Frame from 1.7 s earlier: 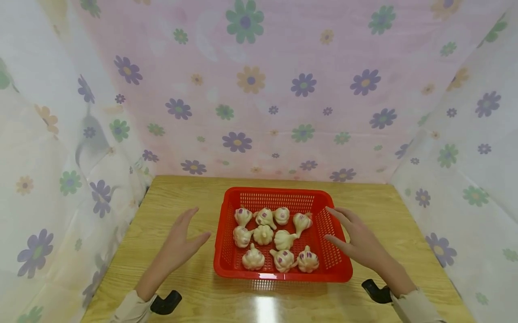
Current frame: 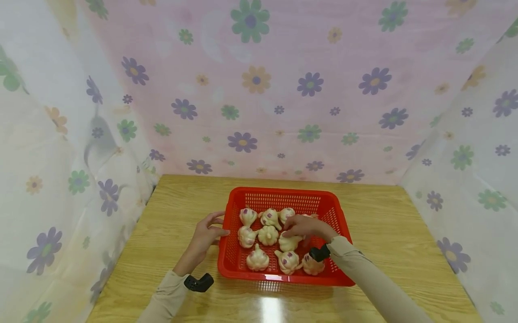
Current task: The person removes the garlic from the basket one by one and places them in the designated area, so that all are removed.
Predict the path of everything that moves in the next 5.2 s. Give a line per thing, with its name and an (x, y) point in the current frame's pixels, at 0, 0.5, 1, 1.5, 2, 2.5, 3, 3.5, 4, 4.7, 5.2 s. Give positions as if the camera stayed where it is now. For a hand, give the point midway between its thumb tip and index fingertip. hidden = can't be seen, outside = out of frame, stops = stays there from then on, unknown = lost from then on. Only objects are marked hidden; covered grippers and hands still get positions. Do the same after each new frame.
white garlic bulb: (289, 241) (289, 243) (288, 243) (288, 241) (291, 236) (298, 230) (310, 223) (323, 217) (336, 211) (347, 209) (349, 205)
right hand: (288, 234) (289, 238) (290, 237) (288, 232) (292, 227) (301, 220) (312, 215) (326, 208) (341, 202) (356, 199) (357, 196)

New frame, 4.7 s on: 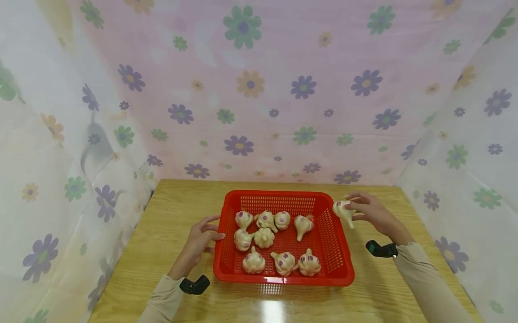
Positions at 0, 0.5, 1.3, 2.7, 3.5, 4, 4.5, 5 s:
right hand: (351, 201) (353, 197) (352, 205) (353, 210) (358, 205) (352, 201) (340, 201) (326, 204)

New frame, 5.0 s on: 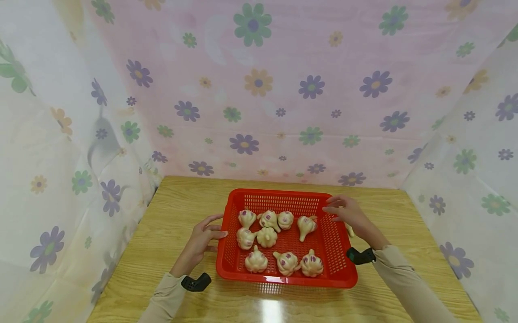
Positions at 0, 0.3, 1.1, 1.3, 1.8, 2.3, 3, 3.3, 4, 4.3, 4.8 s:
white garlic bulb: (306, 225) (306, 225) (303, 227) (302, 227) (303, 226) (305, 222) (312, 216) (317, 211) (331, 206) (337, 206) (347, 208)
right hand: (330, 205) (323, 207) (309, 220) (308, 223) (309, 225) (310, 221) (317, 212) (322, 207) (340, 199) (348, 198) (357, 201)

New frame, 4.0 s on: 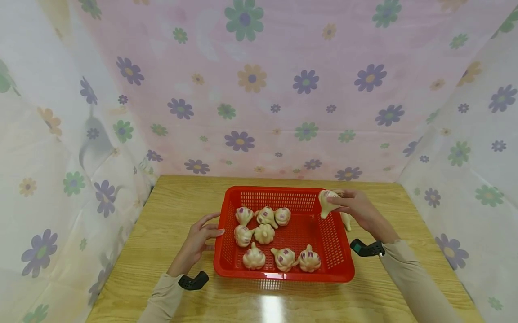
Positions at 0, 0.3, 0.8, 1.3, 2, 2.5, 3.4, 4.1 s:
white garlic bulb: (328, 202) (334, 201) (344, 203) (352, 205) (361, 209) (364, 213) stops
right hand: (336, 195) (345, 193) (353, 196) (360, 199) (371, 201) (372, 206) stops

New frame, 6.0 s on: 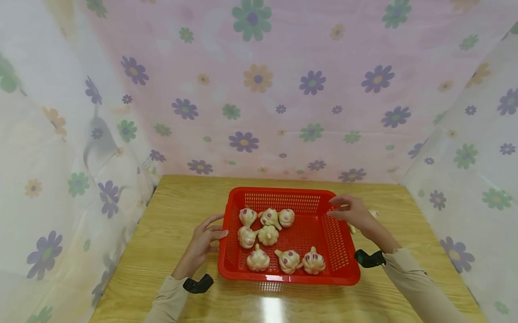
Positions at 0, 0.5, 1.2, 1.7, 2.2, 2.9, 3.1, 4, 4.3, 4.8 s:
white garlic bulb: (287, 218) (287, 218) (287, 218) (285, 218) (288, 215) (292, 211) (294, 209) (319, 209) (327, 207) (343, 206)
right hand: (334, 209) (317, 212) (297, 216) (291, 217) (293, 214) (298, 208) (301, 207) (326, 207) (336, 205) (351, 203)

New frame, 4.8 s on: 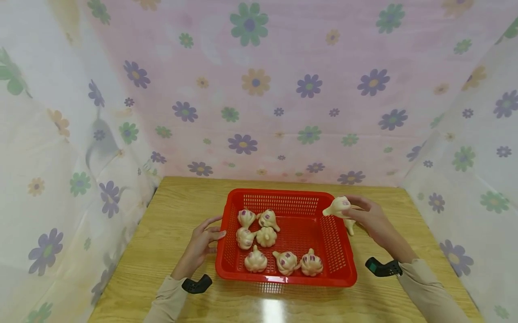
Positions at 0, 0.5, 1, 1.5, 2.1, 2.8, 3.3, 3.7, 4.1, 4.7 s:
white garlic bulb: (339, 207) (352, 208) (362, 211) (370, 213) (379, 216) (391, 221) (390, 223) (389, 226) (388, 222) (388, 221)
right hand: (348, 204) (362, 204) (372, 206) (381, 207) (389, 211) (397, 217) (396, 219) (394, 219) (398, 216) (401, 214)

